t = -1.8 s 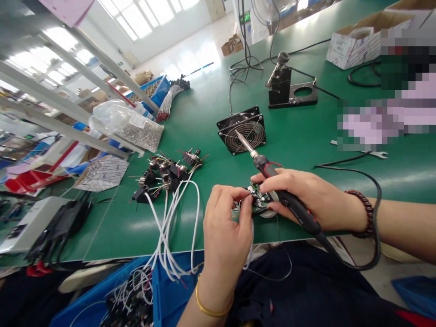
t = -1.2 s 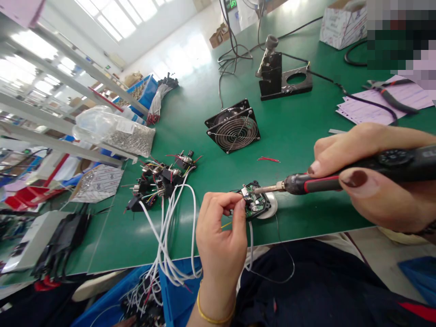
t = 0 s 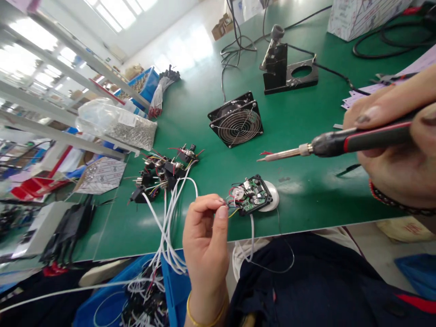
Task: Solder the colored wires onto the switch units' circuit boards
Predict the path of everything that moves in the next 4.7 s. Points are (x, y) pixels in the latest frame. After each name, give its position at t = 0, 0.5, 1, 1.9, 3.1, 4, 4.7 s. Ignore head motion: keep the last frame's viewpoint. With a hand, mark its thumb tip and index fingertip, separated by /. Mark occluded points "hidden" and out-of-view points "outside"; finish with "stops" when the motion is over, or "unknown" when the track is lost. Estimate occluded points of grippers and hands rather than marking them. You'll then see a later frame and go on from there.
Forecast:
black and red soldering iron: hidden hidden (360, 134) (332, 198) (309, 219) (350, 156) (360, 151)
thin silver solder wire: (290, 267) (281, 274) (265, 279) (244, 286) (242, 288) (278, 278) (285, 259)
left hand: (220, 207)/(222, 207) (240, 259)/(242, 266) (206, 257)/(214, 254) (215, 259)/(224, 274) (213, 253)/(219, 265) (231, 221)/(235, 223) (246, 255)/(249, 261)

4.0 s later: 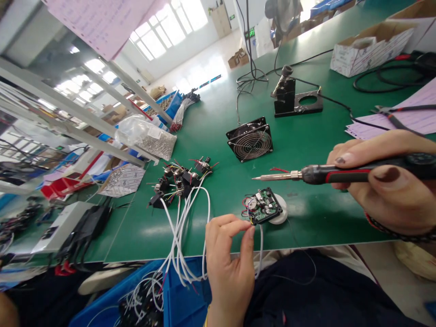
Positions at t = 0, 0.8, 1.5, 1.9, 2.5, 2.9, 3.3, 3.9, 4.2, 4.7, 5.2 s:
black and red soldering iron: (344, 174) (351, 170) (358, 167) (347, 175) (344, 176) (344, 176) (347, 170) (330, 167) (299, 206) (296, 200) (359, 138)
thin silver solder wire: (290, 280) (294, 277) (276, 279) (275, 274) (274, 272) (274, 272) (274, 276) (309, 281) stops
left hand: (245, 228)/(248, 229) (254, 270)/(257, 278) (247, 228)/(254, 229) (249, 215)/(256, 216) (250, 213)/(257, 214) (251, 211)/(258, 212) (249, 229)/(256, 236) (249, 218)/(255, 216) (252, 213)/(258, 214) (251, 209)/(256, 215) (250, 200)/(256, 208)

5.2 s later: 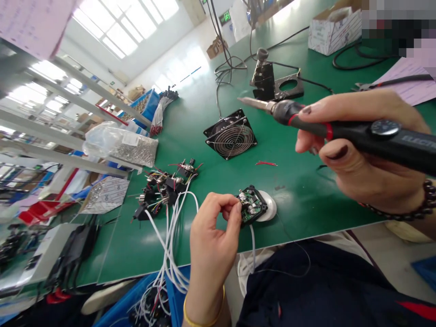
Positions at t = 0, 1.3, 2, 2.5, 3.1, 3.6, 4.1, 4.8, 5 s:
black and red soldering iron: (330, 130) (323, 158) (315, 171) (312, 174) (314, 171) (308, 146) (268, 192) stops
right hand: (307, 158)/(297, 124) (345, 116)/(328, 160) (300, 178)/(304, 180) (294, 183)/(294, 187) (297, 177)/(301, 181) (288, 171)/(284, 150) (258, 217)/(245, 192) (258, 219)/(247, 201) (258, 218)/(247, 201)

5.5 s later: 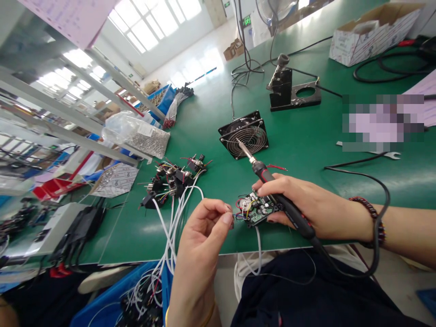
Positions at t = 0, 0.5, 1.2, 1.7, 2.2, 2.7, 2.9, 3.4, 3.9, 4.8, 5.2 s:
black and red soldering iron: (278, 193) (277, 195) (276, 192) (308, 201) (298, 209) (366, 176) (367, 186) (372, 206) (367, 205) (368, 206) (372, 198)
black switch unit with circuit board and white cable: (259, 207) (260, 208) (258, 207) (259, 203) (258, 202) (259, 200) stops
left hand: (233, 211)/(227, 214) (241, 206)/(251, 208) (242, 231)/(264, 221) (251, 213)/(260, 216) (254, 215)/(262, 222) (252, 211)/(257, 217) stops
right hand: (266, 219)/(256, 201) (266, 218)/(257, 202) (264, 221)/(255, 199) (301, 224)/(279, 221) (289, 226)/(269, 223) (332, 184)/(316, 179) (341, 192)/(343, 193) (345, 210)/(356, 215) (332, 207)/(336, 215) (333, 209)/(340, 218) (359, 198)/(378, 206)

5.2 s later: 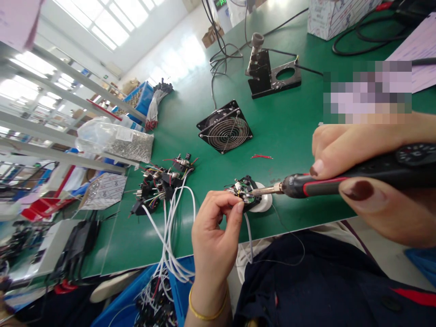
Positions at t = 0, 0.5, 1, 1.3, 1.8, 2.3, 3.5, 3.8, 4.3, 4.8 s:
black and red soldering iron: (337, 182) (337, 185) (335, 186) (338, 184) (285, 168) (263, 177) (280, 165) (278, 169) (278, 167) (281, 173)
black switch unit with circuit board and white cable: (246, 193) (246, 192) (246, 191) (246, 191) (247, 192) (245, 197) (152, 197) (150, 197) (148, 196) (145, 196)
black switch unit with circuit board and white cable: hidden hidden hidden hidden hidden hidden (163, 192) (163, 190) (100, 199) (251, 213)
left hand: (239, 203)/(242, 208) (239, 202)/(242, 207) (240, 202)/(243, 206) (239, 202)/(242, 206) (239, 202)/(242, 204) (250, 213)/(230, 187) (154, 197)/(148, 194) (176, 188)/(161, 187) (120, 199)/(81, 192) (259, 236)/(231, 169)
right hand: (327, 182)/(341, 191) (313, 192)/(316, 203) (306, 192)/(311, 202) (312, 190)/(322, 207) (263, 182)/(253, 172) (257, 205)/(245, 192) (272, 194)/(261, 177) (270, 194)/(259, 179) (270, 190)/(256, 182) (276, 217)/(262, 192)

